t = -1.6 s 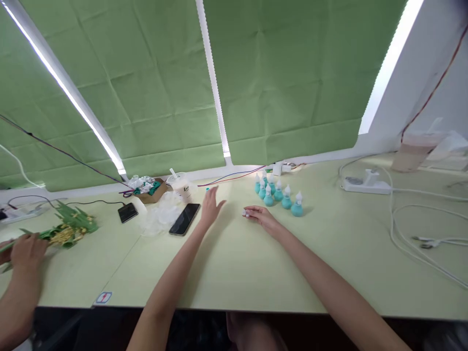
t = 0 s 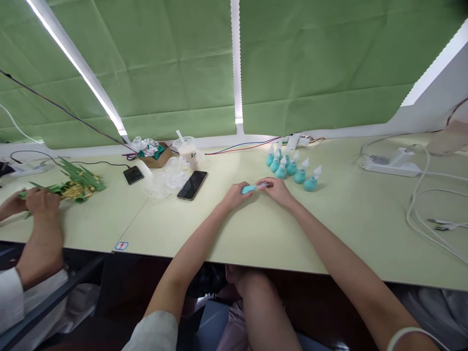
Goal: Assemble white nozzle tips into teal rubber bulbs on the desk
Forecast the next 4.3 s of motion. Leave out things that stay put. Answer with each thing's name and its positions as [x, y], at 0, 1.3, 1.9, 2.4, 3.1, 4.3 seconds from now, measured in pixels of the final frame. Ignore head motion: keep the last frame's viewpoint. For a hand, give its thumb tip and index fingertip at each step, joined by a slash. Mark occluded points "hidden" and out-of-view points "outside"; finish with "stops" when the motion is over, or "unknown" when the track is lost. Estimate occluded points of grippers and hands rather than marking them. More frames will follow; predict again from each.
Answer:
teal rubber bulb: [247, 190] [250, 190] [248, 184] [255, 183] [259, 184] [287, 180]
white nozzle tip: [260, 187] [260, 188] [260, 178] [256, 171] [259, 172] [291, 171]
left hand: [253, 192]/[251, 189] [258, 193]/[253, 190] [256, 183]/[255, 183] [242, 175]/[251, 171] [239, 173]/[246, 171] [234, 172]/[242, 179]
right hand: [259, 188]/[256, 185] [256, 190]/[255, 187] [261, 178]/[262, 165] [252, 187]/[251, 183] [257, 187]/[258, 183] [284, 180]/[288, 174]

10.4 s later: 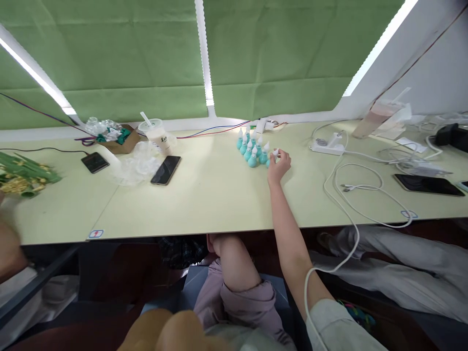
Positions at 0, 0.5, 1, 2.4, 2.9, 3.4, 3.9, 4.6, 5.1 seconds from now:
teal rubber bulb: [275, 158] [275, 145] [210, 167] [188, 162] stops
white nozzle tip: [276, 151] [285, 150] [218, 162] [219, 160] [213, 165] [215, 160] stops
white nozzle collar: hidden [282, 147] [215, 164] hidden [215, 165] [217, 160] stops
right hand: [275, 154]/[275, 151] [277, 146]/[279, 143] [216, 157]/[218, 156] [216, 160]/[216, 160] [212, 164]/[213, 164] [217, 158]/[218, 158] stops

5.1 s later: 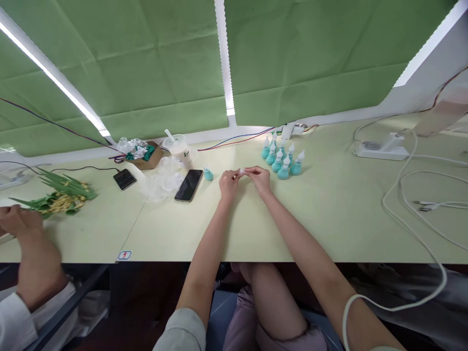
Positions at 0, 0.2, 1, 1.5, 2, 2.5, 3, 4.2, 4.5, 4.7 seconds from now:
white nozzle tip: [239, 173] [239, 172] [230, 173] [232, 174] [233, 174] [234, 174] [234, 174] [243, 155] stops
left hand: [241, 173]/[241, 171] [241, 174]/[241, 170] [232, 173]/[232, 172] [233, 174]/[234, 173] [233, 175]/[234, 174] [234, 176]/[234, 174] [232, 174]/[233, 174] [237, 156]/[238, 156] stops
right hand: [243, 171]/[244, 171] [244, 171]/[244, 170] [247, 161]/[242, 160] [248, 162]/[243, 157] [242, 159]/[239, 157] [243, 159]/[241, 155] [248, 175]/[243, 168] [248, 184]/[241, 185] stops

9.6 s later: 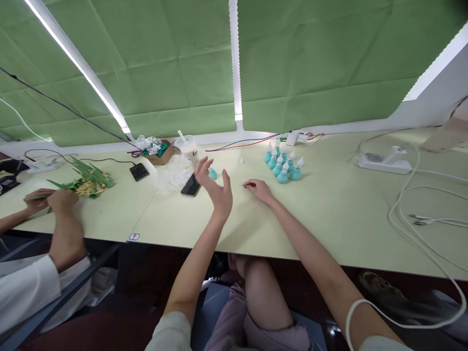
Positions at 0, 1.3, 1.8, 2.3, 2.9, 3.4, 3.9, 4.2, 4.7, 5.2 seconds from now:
teal rubber bulb: [213, 175] [250, 184] [248, 180] [246, 179] [225, 171] [223, 171] [224, 172] [227, 171] [228, 170] [222, 170]
white nozzle collar: hidden [253, 175] [255, 177] [254, 175] [227, 166] [224, 165] [226, 166] [229, 165] [230, 166] [238, 146]
left hand: [223, 172]/[217, 161] [252, 176]/[254, 183] [252, 179]/[252, 182] [249, 177]/[250, 179] [227, 168]/[228, 169] [224, 168]/[226, 168] [225, 168]/[227, 169] [229, 169]/[229, 167] [231, 170]/[229, 171] [223, 168]/[222, 169]
right hand: [248, 187]/[243, 187] [256, 174]/[255, 174] [257, 175]/[257, 177] [260, 173]/[259, 176] [244, 174]/[244, 171] [236, 160]/[236, 163] [234, 153]/[234, 156] [228, 165]/[228, 164] [232, 167]/[228, 167] [238, 148]/[237, 146]

